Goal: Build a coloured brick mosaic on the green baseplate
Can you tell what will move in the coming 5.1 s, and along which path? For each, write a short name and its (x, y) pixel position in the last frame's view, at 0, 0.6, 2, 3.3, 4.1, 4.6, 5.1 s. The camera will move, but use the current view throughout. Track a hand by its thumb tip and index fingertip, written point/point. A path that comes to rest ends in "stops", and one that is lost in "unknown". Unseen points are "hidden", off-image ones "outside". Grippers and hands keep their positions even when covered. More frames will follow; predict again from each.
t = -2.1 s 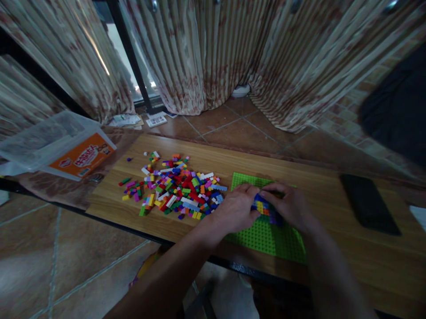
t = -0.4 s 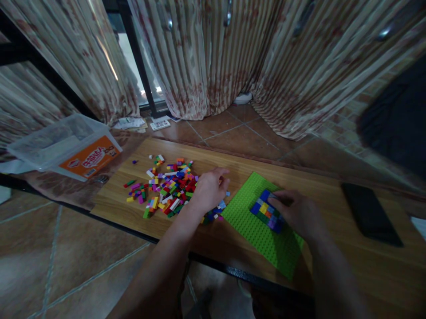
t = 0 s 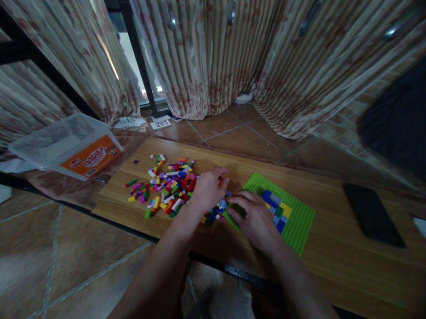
left hand: (227, 180)/(230, 173) (226, 181)/(230, 175) (172, 190)/(175, 183) (236, 178)/(234, 173) (234, 176)/(232, 178) (239, 182)/(238, 181) (236, 183)/(235, 180)
right hand: (230, 208)/(226, 204) (219, 210)/(215, 206) (225, 202)/(222, 201) (233, 191)/(234, 182) (237, 188)/(234, 185) (239, 184)/(236, 189) (239, 186)/(235, 190)

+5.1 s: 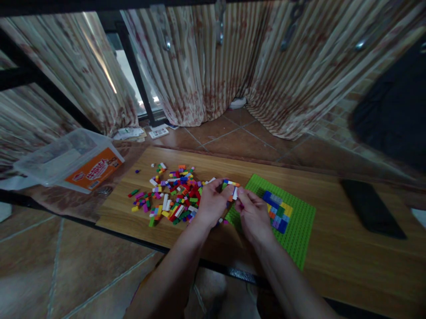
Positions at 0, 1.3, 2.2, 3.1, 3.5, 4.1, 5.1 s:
multicoloured clump of joined bricks: (232, 189) (230, 190) (211, 185) (220, 188) (220, 191) (214, 186) (220, 187)
left hand: (236, 186)/(235, 183) (235, 189)/(237, 188) (214, 191)/(218, 179) (228, 187)/(225, 184) (223, 181)/(222, 185) (226, 190)/(220, 186) (224, 184)/(226, 179)
right hand: (238, 189)/(236, 193) (236, 188)/(234, 188) (219, 198)/(216, 187) (221, 197)/(222, 188) (225, 193)/(226, 192) (222, 196)/(222, 197) (224, 193)/(224, 189)

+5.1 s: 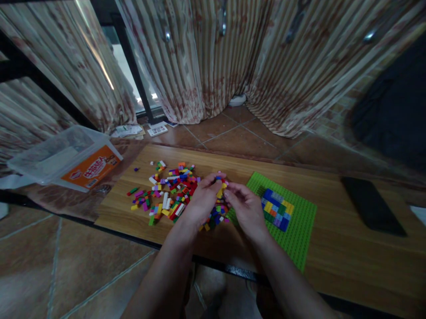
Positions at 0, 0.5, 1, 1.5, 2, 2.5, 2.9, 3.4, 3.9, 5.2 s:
multicoloured clump of joined bricks: (221, 185) (223, 186) (216, 186) (214, 185) (213, 186) (211, 185) (210, 188) (219, 186) (225, 184) (231, 190)
left hand: (225, 182)/(227, 177) (228, 182)/(227, 176) (233, 189)/(229, 183) (228, 188)/(226, 184) (228, 188)/(227, 185) (221, 190)/(223, 188) (218, 175)/(220, 183) (222, 186)/(224, 175) (228, 185)/(230, 177) (232, 186)/(239, 185)
right hand: (225, 191)/(225, 187) (229, 190)/(229, 185) (232, 189)/(233, 184) (228, 190)/(228, 188) (225, 191)/(225, 190) (225, 194)/(224, 190) (233, 191)/(229, 188) (224, 191)/(225, 190) (227, 191)/(231, 186) (234, 185)/(233, 190)

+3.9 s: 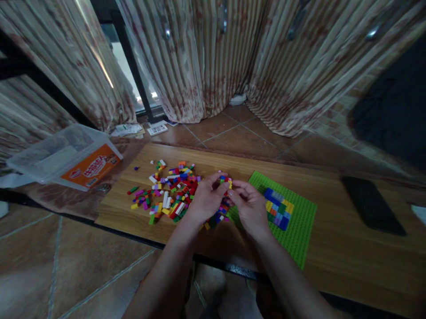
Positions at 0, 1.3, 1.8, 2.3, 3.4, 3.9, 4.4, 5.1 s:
multicoloured clump of joined bricks: (226, 183) (231, 189) (231, 189) (232, 189) (239, 192) (239, 196) (233, 198) (213, 189)
small green brick: hidden hidden hidden hidden (231, 184) (232, 185) (225, 183) (202, 174)
left hand: (229, 184)/(231, 176) (232, 185)/(239, 184) (231, 183)/(235, 183) (232, 183)/(235, 181) (233, 188)/(238, 180) (234, 189)/(242, 186) (228, 188)/(229, 180) (207, 176)/(206, 172)
right hand: (227, 190)/(231, 185) (234, 184)/(234, 189) (235, 184)/(234, 188) (238, 185)/(238, 186) (242, 182)/(238, 184) (236, 183)/(237, 191) (232, 185)/(234, 189) (213, 189)/(206, 185)

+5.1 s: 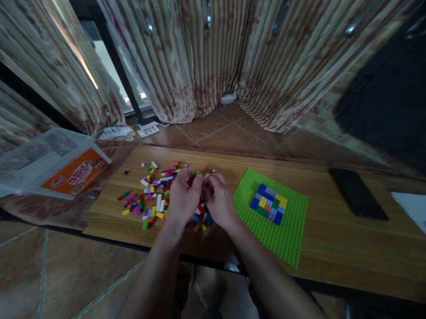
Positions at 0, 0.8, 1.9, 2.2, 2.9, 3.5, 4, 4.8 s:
green baseplate with brick mosaic: (269, 206) (269, 206) (275, 209) (279, 211) (282, 212) (281, 213) (282, 209) (279, 213)
small green brick: (195, 175) (219, 188) hidden hidden hidden hidden hidden hidden
left hand: (201, 176)/(199, 172) (219, 186)/(225, 179) (268, 202)/(265, 186) (271, 206)/(266, 191) (273, 208)/(267, 193) (274, 209)/(267, 193) (271, 206)/(266, 192) (225, 178)/(229, 173)
right hand: (207, 189)/(200, 186) (217, 193)/(213, 182) (287, 199)/(283, 190) (295, 202)/(283, 191) (290, 199)/(284, 189) (288, 199)/(282, 189) (334, 180)/(337, 178) (250, 193)/(244, 188)

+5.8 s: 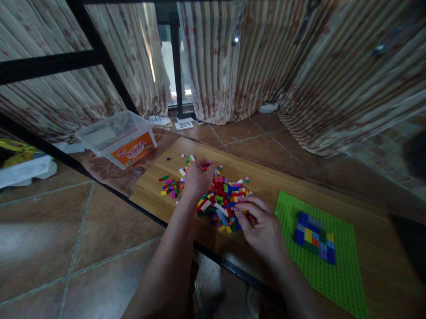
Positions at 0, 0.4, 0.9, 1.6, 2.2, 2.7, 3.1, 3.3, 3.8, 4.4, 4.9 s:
left hand: (214, 165)/(217, 166) (215, 166)/(219, 167) (217, 168)/(221, 169) (219, 169)/(223, 167) (220, 170)/(223, 169) (220, 170)/(224, 171) (219, 171)/(223, 171) (223, 183)/(229, 180) (225, 185)/(234, 181) (228, 192)/(237, 190) (230, 191)/(238, 189)
right hand: (239, 211)/(235, 209) (225, 217)/(223, 215) (224, 219)/(224, 211) (224, 220)/(223, 212) (227, 216)/(224, 212) (246, 210)/(235, 205) (253, 206)/(248, 202) (260, 204)/(256, 200) (255, 205)/(250, 201) (254, 226)/(250, 211) (251, 212)/(247, 209)

